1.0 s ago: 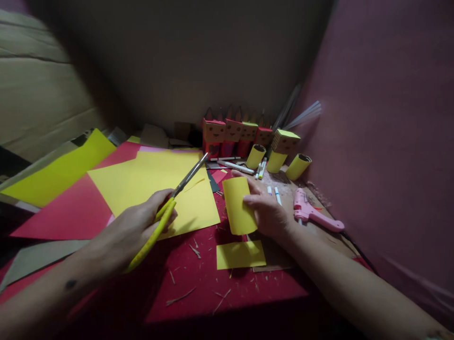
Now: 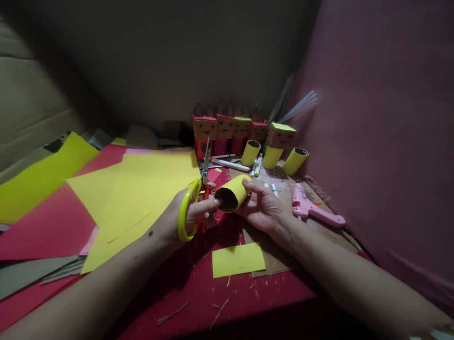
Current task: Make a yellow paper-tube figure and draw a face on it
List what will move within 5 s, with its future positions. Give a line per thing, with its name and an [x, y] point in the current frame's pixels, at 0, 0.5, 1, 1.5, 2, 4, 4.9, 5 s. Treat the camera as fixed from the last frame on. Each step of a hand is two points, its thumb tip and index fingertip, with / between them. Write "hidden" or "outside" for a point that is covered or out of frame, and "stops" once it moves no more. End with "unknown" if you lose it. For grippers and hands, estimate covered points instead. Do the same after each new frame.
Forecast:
scissors with red and yellow handles: [201, 192] [181, 181] [181, 183] [169, 166] [133, 173] [122, 179] stops
yellow paper-covered tube: [233, 194] [231, 191] [225, 198] [226, 190] [228, 186] hidden [191, 174] [194, 175]
yellow tube figure with cardboard box head: [277, 144] [277, 144] [277, 144] [277, 144] [277, 144] [273, 144] [254, 165] [251, 168]
left hand: [224, 199]/[215, 194] [207, 185]/[199, 178] [206, 190]/[199, 179] [183, 179]/[176, 170] [149, 180]/[137, 173] unknown
right hand: [239, 182]/[239, 179] [242, 189]/[237, 178] [234, 204]/[234, 181] [237, 190]/[237, 176] [238, 192]/[243, 174] [268, 132]/[291, 119] [277, 158]/[264, 128] [271, 164]/[261, 130]

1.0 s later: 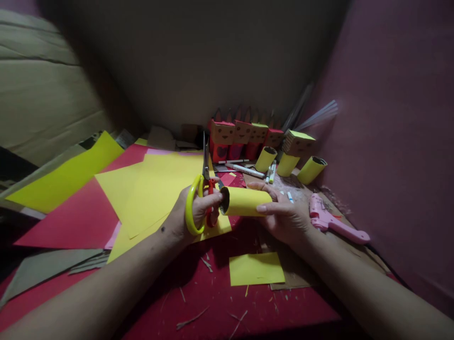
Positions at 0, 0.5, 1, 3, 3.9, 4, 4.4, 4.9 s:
scissors with red and yellow handles: [205, 184] [193, 167] [156, 171] [147, 177] stops
yellow paper-covered tube: [245, 202] [247, 194] [248, 191] hidden [216, 176] [218, 177] [223, 178] [226, 181]
yellow tube figure with cardboard box head: [294, 151] [294, 151] [294, 151] [292, 151] [278, 170] [274, 173] [264, 181] [265, 183]
left hand: [227, 193]/[218, 182] [203, 181]/[197, 171] [168, 180]/[158, 172] unknown
right hand: [257, 210]/[254, 186] [260, 195]/[257, 181] [260, 197]/[262, 180] [286, 139]/[310, 127] [303, 165]/[288, 135] [297, 172]/[285, 137] [280, 187]/[272, 149] [270, 195]/[270, 150]

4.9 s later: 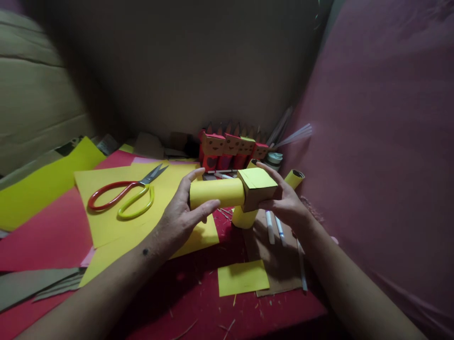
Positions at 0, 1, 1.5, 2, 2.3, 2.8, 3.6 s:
yellow paper-covered tube: [217, 194] [231, 183] [232, 184] [232, 185] [232, 185] [215, 175] [266, 220]
yellow tube figure with cardboard box head: [253, 195] [262, 191] [263, 191] [263, 191] [262, 192] [263, 185] [279, 179]
left hand: [221, 198]/[205, 173] [238, 189]/[220, 162] [219, 168]/[221, 163] [211, 165]/[224, 165] [230, 182]/[222, 166] [209, 173]/[210, 174] [254, 215]/[260, 213]
right hand: [257, 207]/[257, 165] [266, 202]/[268, 163] [267, 201]/[267, 163] [267, 202]/[267, 164] [266, 201]/[266, 163] [265, 193]/[274, 156] [247, 253]/[248, 201]

